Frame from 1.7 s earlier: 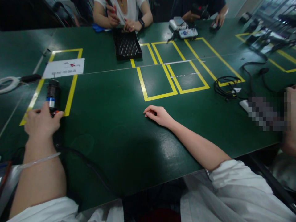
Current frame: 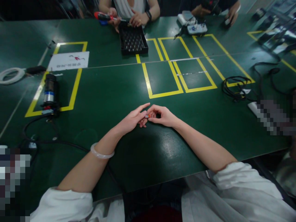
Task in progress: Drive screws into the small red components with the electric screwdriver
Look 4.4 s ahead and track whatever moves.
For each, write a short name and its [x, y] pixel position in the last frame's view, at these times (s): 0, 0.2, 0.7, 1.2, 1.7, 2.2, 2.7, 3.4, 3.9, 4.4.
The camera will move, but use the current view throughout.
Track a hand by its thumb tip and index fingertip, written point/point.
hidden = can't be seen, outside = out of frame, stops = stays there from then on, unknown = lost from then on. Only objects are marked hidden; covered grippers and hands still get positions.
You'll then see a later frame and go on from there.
black electric screwdriver with blue label: [49, 94] [49, 94] [49, 94] [49, 94] [49, 94] [49, 94] [45, 94] [94, 92] [143, 98] [144, 98]
left hand: [148, 112]/[150, 106] [148, 111]/[147, 114] [150, 117]/[146, 112] [149, 117]/[146, 112] [149, 118]/[146, 113] [98, 100]/[92, 91] [67, 108]/[47, 103] [113, 108]/[100, 97] [144, 119]/[142, 103] [146, 120]/[142, 103]

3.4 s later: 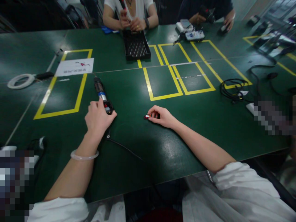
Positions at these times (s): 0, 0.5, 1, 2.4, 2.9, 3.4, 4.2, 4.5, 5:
black electric screwdriver with blue label: [102, 95] [144, 100] [145, 100] [83, 96] [58, 98] stops
small red component: [147, 117] [151, 114] [149, 115] [83, 107] [58, 110] [91, 113] [147, 117] stops
left hand: [116, 110]/[104, 100] [146, 121]/[144, 106] [147, 121]/[144, 106] [94, 106]/[81, 99] [66, 110]/[47, 105] unknown
right hand: [149, 119]/[149, 116] [151, 117]/[152, 116] [150, 117]/[149, 117] [153, 114]/[149, 110] [152, 114]/[149, 111] [152, 114]/[149, 113] [149, 122]/[150, 118] stops

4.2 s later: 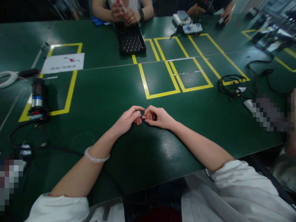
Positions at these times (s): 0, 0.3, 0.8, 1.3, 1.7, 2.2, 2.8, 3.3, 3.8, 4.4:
left hand: [141, 112]/[144, 111] [144, 115]/[143, 116] [144, 118]/[143, 116] stops

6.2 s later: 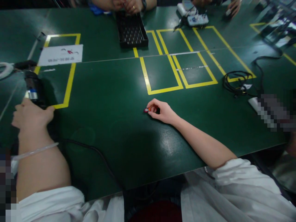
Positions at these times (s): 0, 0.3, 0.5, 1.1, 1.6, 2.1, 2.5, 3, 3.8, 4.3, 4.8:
black electric screwdriver with blue label: [32, 92] [56, 89] [75, 87] [139, 95] [138, 94] [139, 95] [129, 92] [58, 86] [55, 85] stops
small red component: [147, 110] [146, 111] [146, 110] [147, 110] [145, 110] [145, 111] [133, 109] [64, 98] [116, 98] [146, 111] [148, 110]

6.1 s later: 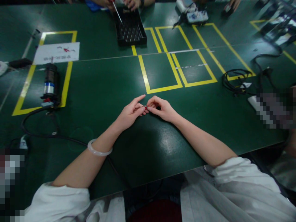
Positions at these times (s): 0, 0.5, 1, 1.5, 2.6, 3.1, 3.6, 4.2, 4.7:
black electric screwdriver with blue label: [50, 84] [50, 84] [50, 84] [50, 84] hidden hidden [95, 82] [137, 91] [140, 93]
left hand: [146, 108]/[146, 97] [147, 109]/[144, 106] stops

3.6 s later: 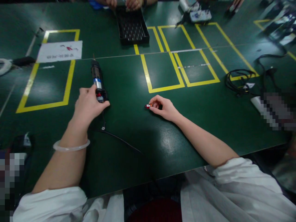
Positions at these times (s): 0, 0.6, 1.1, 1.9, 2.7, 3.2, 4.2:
black electric screwdriver with blue label: [97, 81] [139, 90] [142, 92] [142, 92] [132, 91] [83, 85] [60, 81]
small red component: [148, 105] [149, 106] [148, 108] [146, 108] [136, 107] [89, 98] [59, 88]
left hand: [111, 102]/[101, 89] [143, 115]/[138, 95] [146, 117]/[140, 98] [147, 115]/[140, 98] [137, 110]/[132, 93] [94, 98]/[83, 86] [69, 90]/[60, 80]

